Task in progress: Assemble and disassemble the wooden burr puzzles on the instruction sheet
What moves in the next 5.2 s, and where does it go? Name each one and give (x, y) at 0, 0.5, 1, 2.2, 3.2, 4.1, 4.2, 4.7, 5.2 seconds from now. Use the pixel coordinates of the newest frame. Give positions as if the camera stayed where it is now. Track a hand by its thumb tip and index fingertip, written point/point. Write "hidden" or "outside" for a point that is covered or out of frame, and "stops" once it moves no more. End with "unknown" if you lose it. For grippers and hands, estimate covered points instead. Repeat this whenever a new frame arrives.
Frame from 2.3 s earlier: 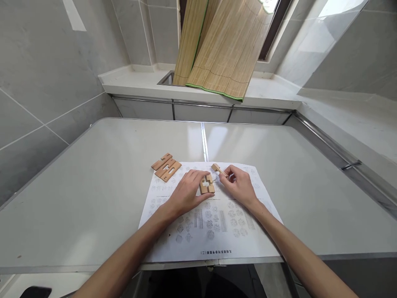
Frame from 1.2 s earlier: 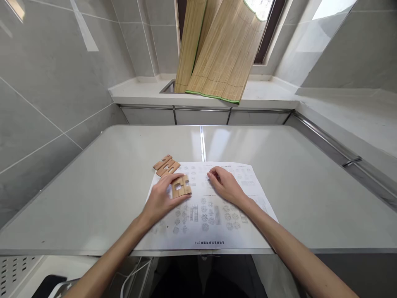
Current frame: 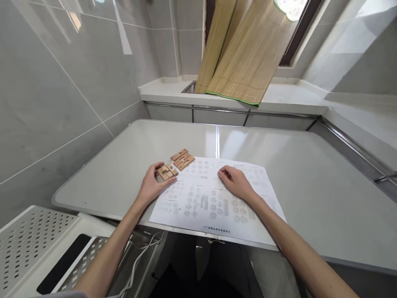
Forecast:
flat notched wooden slat: (179, 155) (179, 155) (179, 155) (182, 149) (218, 162) (215, 163) (216, 160) (215, 157) (223, 164)
flat slotted wooden slat: (186, 162) (186, 162) (186, 162) (187, 159) (215, 176) (216, 182) (216, 181) (228, 165) (237, 162)
flat notched wooden slat: (182, 159) (182, 159) (182, 159) (186, 153) (218, 167) stops
left hand: (175, 178)/(164, 165) (172, 182)/(162, 167) (172, 182)/(164, 166) (188, 164)/(183, 154) (213, 162)/(212, 161) (213, 162)/(210, 165) (212, 159)/(210, 163) (210, 153)/(210, 160) (217, 160)/(220, 164)
right hand: (220, 173)/(220, 178) (224, 172)/(224, 179) (222, 173)/(224, 180) (226, 167)/(224, 172) (226, 165)/(226, 169) (214, 183)/(216, 176) (215, 182)/(217, 176) (227, 164)/(230, 168) (228, 164)/(228, 154)

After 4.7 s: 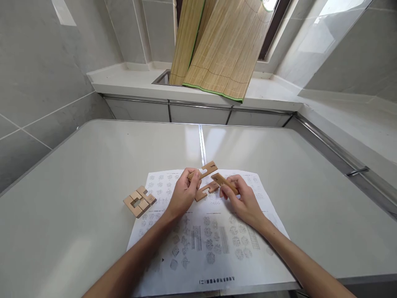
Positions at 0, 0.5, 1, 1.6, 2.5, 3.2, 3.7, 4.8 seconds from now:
flat notched wooden slat: (204, 171) (217, 181) (219, 182) (217, 181) (214, 178) (220, 177) (221, 178) (206, 165)
flat slotted wooden slat: (222, 182) (232, 177) (231, 179) (227, 179) (223, 169) (213, 179) (214, 182) (202, 171)
left hand: (200, 172)/(200, 180) (211, 182)/(214, 186) (214, 184)/(215, 186) (214, 184)/(216, 186) (210, 178)/(210, 185) (212, 179)/(211, 189) (213, 180)/(212, 189) (201, 170)/(201, 178)
right hand: (223, 185)/(226, 189) (224, 184)/(221, 169) (222, 187)/(222, 167) (219, 190)/(219, 168) (229, 176)/(220, 163) (219, 182)/(210, 172) (218, 184)/(208, 185) (218, 185)/(218, 173)

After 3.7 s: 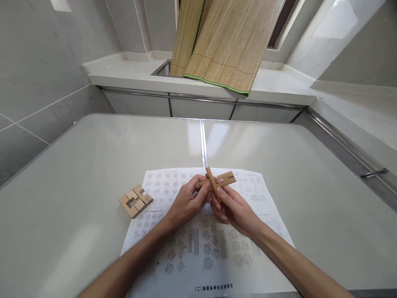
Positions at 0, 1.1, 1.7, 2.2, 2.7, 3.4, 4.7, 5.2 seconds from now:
flat notched wooden slat: (221, 180) (206, 165) (207, 166) (216, 176) (215, 184) (207, 203) (205, 207) (204, 215)
flat slotted wooden slat: (213, 184) (201, 171) (201, 170) (207, 179) (206, 183) (205, 189) (203, 182) (207, 194)
flat notched wooden slat: (208, 193) (208, 193) (207, 195) (230, 171) (234, 172) (222, 182) (207, 191) (202, 201)
left hand: (213, 183)/(212, 191) (199, 171)/(200, 179) (200, 172)/(198, 178) (204, 175)/(205, 184) (204, 175)/(206, 186) (206, 177)/(204, 191) (208, 182)/(208, 192) (206, 181)/(216, 190)
right hand: (217, 187)/(207, 186) (218, 188)/(218, 174) (206, 205)/(209, 181) (232, 180)/(235, 161) (237, 174)/(236, 163) (230, 180)/(219, 183) (218, 191)/(211, 190) (212, 200)/(210, 201)

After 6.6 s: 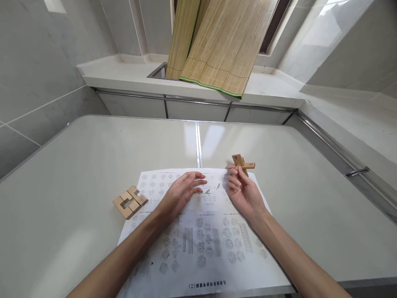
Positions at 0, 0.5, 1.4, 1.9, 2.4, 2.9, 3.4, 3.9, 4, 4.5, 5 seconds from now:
pale notched wooden block: (138, 196) (138, 196) (136, 201) (175, 196) (201, 198) (203, 193) (198, 196) (197, 195) (196, 195) (189, 186) (181, 179)
pale notched wooden block: (122, 209) (122, 209) (121, 218) (162, 208) (186, 204) (187, 195) (191, 204) (194, 207) (194, 207) (189, 195) (182, 188)
pale notched wooden block: (130, 202) (130, 202) (129, 210) (169, 200) (194, 200) stops
left hand: (195, 173)/(204, 177) (199, 177)/(205, 183) (144, 211)/(129, 196) (178, 205)/(173, 187) (203, 218)/(200, 184) (197, 212)/(191, 184) (199, 217)/(193, 186) (201, 225)/(197, 191) (201, 225)/(196, 191) (196, 207)/(188, 183) (190, 192)/(180, 176)
right hand: (236, 166)/(241, 169) (237, 165)/(235, 172) (210, 198)/(212, 200) (208, 197)/(211, 201) (207, 194)/(210, 197) (202, 204)/(206, 201) (208, 200)/(200, 192) (206, 201)/(204, 194) (206, 201)/(204, 195) (206, 199)/(206, 187) (199, 212)/(189, 200)

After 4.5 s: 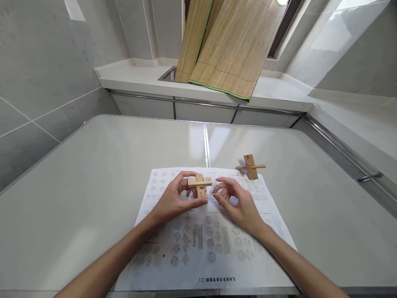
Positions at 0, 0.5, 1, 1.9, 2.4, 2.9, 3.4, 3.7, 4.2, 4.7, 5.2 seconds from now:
pale notched wooden block: (200, 182) (192, 175) (193, 178) (194, 178) (199, 184) (200, 191) (200, 193) (201, 195) (201, 194) (201, 197) (204, 203)
pale notched wooden block: (201, 190) (194, 183) (195, 184) (195, 185) (200, 194) (201, 201) (202, 203) (203, 206) (205, 206) (205, 204) (199, 198)
pale notched wooden block: (203, 195) (203, 195) (209, 192) (213, 187) (214, 191) (211, 194) (209, 197) (209, 199) (211, 198) (211, 202) (209, 194)
left hand: (207, 202)/(198, 179) (201, 187)/(190, 173) (204, 192)/(193, 175) (204, 193)/(194, 178) (210, 205)/(199, 180) (209, 213)/(204, 187) (210, 216)/(206, 189) (210, 216)/(207, 191) (214, 221)/(209, 190) (212, 219)/(213, 188) (207, 206)/(214, 186)
right hand: (216, 194)/(216, 184) (208, 208)/(199, 196) (211, 204)/(209, 192) (219, 188)/(215, 181) (216, 196)/(215, 189) (215, 202)/(212, 195) (216, 203)/(210, 194) (217, 205)/(210, 198) (221, 199)/(217, 194) (218, 196)/(216, 205) (211, 202)/(206, 206)

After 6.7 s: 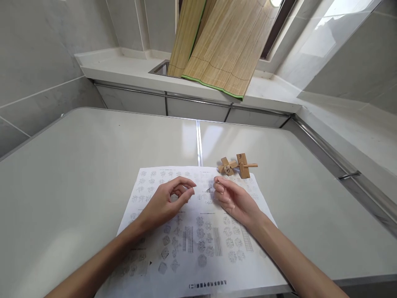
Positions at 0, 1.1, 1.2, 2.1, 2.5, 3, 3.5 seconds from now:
right hand: (218, 179)/(220, 184) (217, 181)/(223, 189) (217, 181)/(223, 189) (218, 182)/(225, 189) (219, 181)/(225, 188) (220, 181)/(228, 190) (223, 178)/(237, 193)

